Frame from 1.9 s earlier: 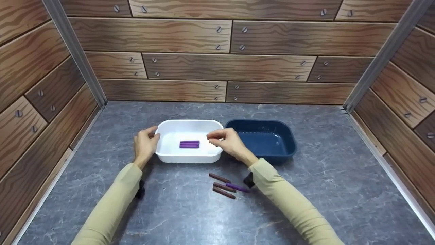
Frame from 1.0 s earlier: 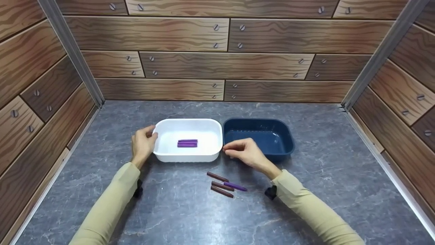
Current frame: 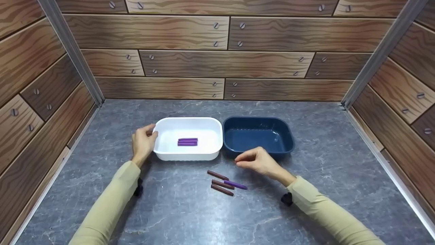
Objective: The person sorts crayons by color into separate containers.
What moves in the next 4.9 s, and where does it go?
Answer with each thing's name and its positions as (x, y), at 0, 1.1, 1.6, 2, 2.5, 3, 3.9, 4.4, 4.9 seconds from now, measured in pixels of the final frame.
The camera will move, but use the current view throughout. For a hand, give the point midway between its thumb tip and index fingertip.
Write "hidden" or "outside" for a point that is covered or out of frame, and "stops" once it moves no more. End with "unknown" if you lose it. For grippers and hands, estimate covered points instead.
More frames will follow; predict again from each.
purple crayon: (235, 185) (235, 185) (234, 184) (234, 184) (234, 184) (233, 183) (227, 171) (212, 154) (196, 131)
right hand: (242, 165) (245, 184) (245, 186) (244, 187) (244, 188) (245, 185) (239, 174) (224, 158) (209, 136)

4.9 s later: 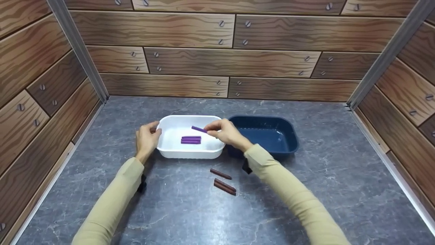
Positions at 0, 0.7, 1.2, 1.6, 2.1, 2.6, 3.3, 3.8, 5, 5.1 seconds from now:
purple crayon: (200, 129) (191, 126) (190, 130) (191, 133) stops
left hand: (168, 128) (167, 128) (168, 128) (169, 128) (167, 128) (168, 128) (167, 128) (168, 128) (176, 124) (181, 125)
right hand: (213, 135) (204, 131) (204, 134) (206, 135) (205, 137) (206, 137) (204, 127) (209, 128) (264, 127) (271, 126)

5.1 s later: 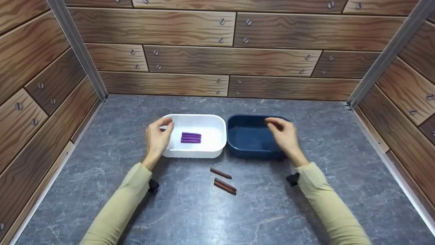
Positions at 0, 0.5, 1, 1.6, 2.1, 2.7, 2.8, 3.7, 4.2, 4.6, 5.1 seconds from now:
brown crayon: (221, 174) (221, 174) (221, 174) (222, 174) (222, 174) (222, 173) (223, 173) (238, 159) (248, 142) (257, 135) (264, 134)
left hand: (181, 124) (210, 145) (220, 160) (222, 169) (221, 174) (221, 175) (222, 175) (236, 164) (247, 148) (255, 141) (262, 138)
right hand: (272, 125) (295, 125) (296, 126) stops

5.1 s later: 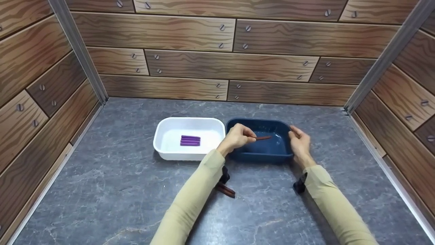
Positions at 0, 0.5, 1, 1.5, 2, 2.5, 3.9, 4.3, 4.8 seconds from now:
brown crayon: (262, 138) (262, 145) (260, 147) stops
left hand: (261, 142) (262, 147) (260, 149) (261, 150) (262, 149) (264, 142) (236, 157) (232, 166) (225, 181)

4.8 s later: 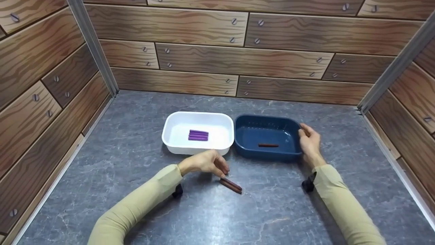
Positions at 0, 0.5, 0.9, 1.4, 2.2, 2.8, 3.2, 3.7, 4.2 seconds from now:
brown crayon: (232, 184) (232, 184) (232, 184) (233, 183) (237, 176) (242, 170) (249, 160) (259, 147) (264, 139)
left hand: (232, 177) (232, 181) (232, 182) (232, 181) (236, 177) (240, 171) (247, 162) (255, 150) (262, 143)

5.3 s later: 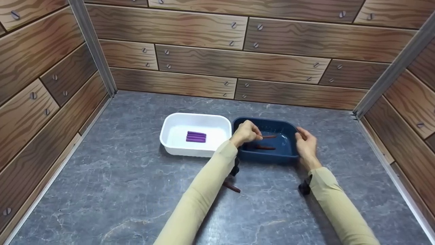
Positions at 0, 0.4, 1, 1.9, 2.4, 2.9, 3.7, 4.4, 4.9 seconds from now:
brown crayon: (268, 137) (267, 141) (266, 145) stops
left hand: (267, 141) (266, 144) (266, 147) (265, 147) (269, 142) (268, 138) (253, 143) (243, 157) (237, 167)

